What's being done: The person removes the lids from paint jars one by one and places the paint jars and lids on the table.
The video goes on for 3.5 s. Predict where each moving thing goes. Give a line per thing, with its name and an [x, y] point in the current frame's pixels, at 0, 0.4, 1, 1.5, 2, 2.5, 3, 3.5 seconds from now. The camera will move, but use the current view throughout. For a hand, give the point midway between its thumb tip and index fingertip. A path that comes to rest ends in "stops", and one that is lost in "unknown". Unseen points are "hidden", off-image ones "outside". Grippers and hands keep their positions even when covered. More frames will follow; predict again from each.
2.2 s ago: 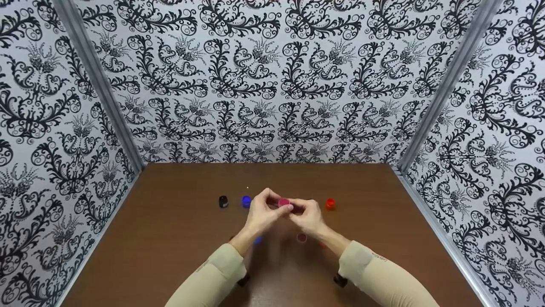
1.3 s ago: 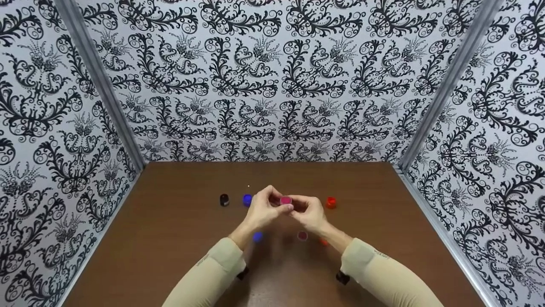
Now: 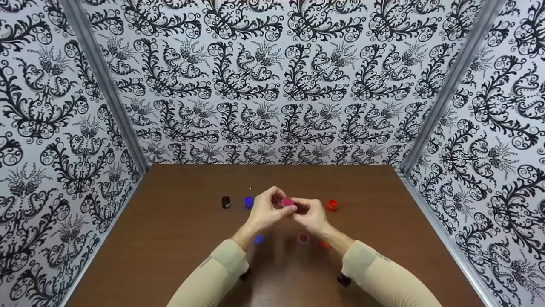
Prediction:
magenta jar lid: [287, 202] [286, 201] [279, 203] [278, 212] [280, 226] [281, 238] [282, 242] [282, 242]
magenta paint jar: [290, 205] [289, 205] [294, 198] [291, 190] [287, 190] [284, 195] [282, 197] [280, 198]
left hand: [292, 206] [291, 205] [284, 207] [283, 217] [283, 232] [284, 244] stops
right hand: [288, 210] [288, 209] [293, 201] [292, 193] [287, 195] [284, 199] [283, 201] [280, 202]

